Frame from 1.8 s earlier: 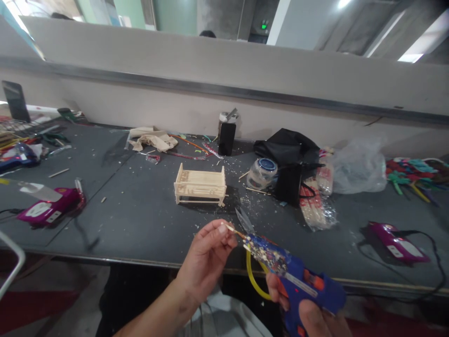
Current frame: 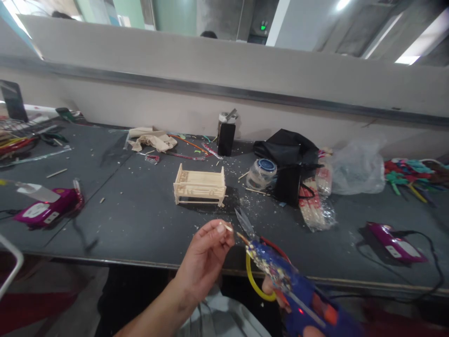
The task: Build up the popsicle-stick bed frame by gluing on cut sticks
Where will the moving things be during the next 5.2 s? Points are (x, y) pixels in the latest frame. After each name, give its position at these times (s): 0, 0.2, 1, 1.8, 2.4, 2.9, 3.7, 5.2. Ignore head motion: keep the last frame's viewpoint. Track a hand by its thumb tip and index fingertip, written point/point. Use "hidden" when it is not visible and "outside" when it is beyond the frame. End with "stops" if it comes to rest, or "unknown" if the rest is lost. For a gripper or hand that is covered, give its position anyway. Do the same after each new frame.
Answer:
blue hot glue gun: hidden (317, 277) (283, 237) stops
short cut wooden stick: (229, 227) (229, 228) (217, 205) (218, 199) (218, 199) (218, 200) hidden hidden
left hand: (225, 227)/(226, 229) (222, 223)/(222, 224) (215, 206)/(213, 204) (208, 209)/(214, 193) (207, 195)/(215, 180) (212, 192)/(211, 195) (214, 189)/(209, 193) (217, 190)/(215, 194)

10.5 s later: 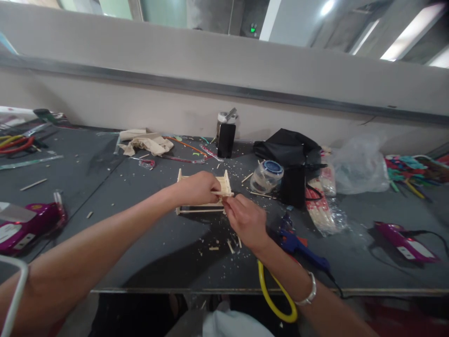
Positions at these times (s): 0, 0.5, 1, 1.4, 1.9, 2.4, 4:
left hand: (216, 199)/(210, 202) (216, 197)/(212, 202) (220, 198)/(224, 193) (276, 259)/(278, 255) (279, 239)/(280, 230) (272, 237)/(276, 235) (272, 239)/(273, 240)
right hand: (226, 203)/(226, 206) (241, 214)/(238, 211) (300, 212)/(284, 206) (297, 209)/(289, 212) (284, 189)/(281, 187) (278, 187)/(274, 184) (173, 240)/(165, 224)

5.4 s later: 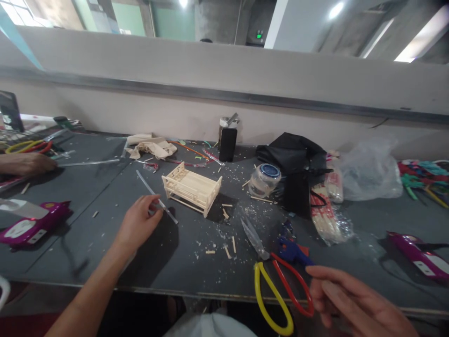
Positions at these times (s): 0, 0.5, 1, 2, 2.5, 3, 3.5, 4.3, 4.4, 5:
popsicle-stick bed frame: (192, 188) (198, 196) (198, 196) (198, 196) (198, 196) (199, 197) stops
translucent glue stick: (156, 196) (147, 189) (140, 205) (68, 143) stops
left hand: (162, 207)/(162, 198) (168, 213)/(174, 198) (154, 220)/(163, 223) (152, 208)/(148, 208) (179, 221)/(178, 222) (176, 220)/(177, 210) (176, 219)/(178, 213) stops

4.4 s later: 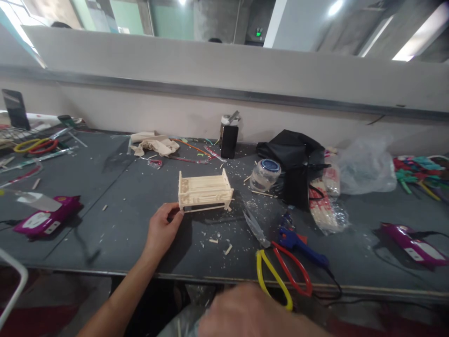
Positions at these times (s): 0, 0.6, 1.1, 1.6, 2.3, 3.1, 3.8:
short cut wooden stick: (228, 249) (228, 249) (228, 251) (228, 243) (234, 197) (230, 220) (228, 230)
left hand: (182, 211)/(183, 208) (182, 211)/(184, 208) (184, 280)/(192, 267) (215, 256)/(219, 239) (231, 202)/(231, 208) (226, 222)/(227, 226) (226, 229)/(228, 226)

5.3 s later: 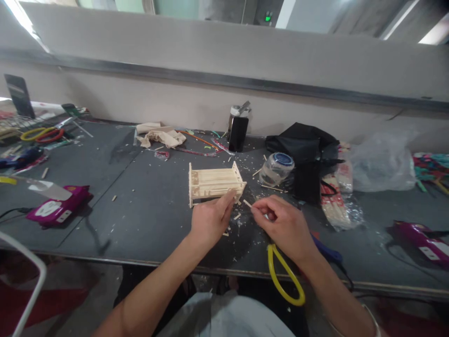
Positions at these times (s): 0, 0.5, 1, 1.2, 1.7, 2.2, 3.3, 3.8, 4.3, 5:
short cut wooden stick: (248, 204) (258, 199) (245, 187) (244, 188) (244, 188) (243, 188) (209, 208) (196, 194) (196, 191) (194, 187)
left hand: (231, 204)/(233, 192) (236, 196)/(235, 186) (237, 193)/(235, 189) (238, 192)/(235, 191) (237, 193)/(235, 191) (236, 193)/(235, 189) (194, 210)/(192, 207) (190, 199)/(196, 183) (193, 194)/(194, 197) (194, 193)/(193, 195)
right hand: (256, 208)/(254, 212) (263, 205)/(261, 206) (252, 193)/(245, 188) (250, 192)/(242, 188) (246, 190)/(242, 192) (246, 190)/(243, 192) (215, 210)/(213, 213) (203, 196)/(202, 198) (201, 195)/(198, 193) (215, 202)/(212, 199)

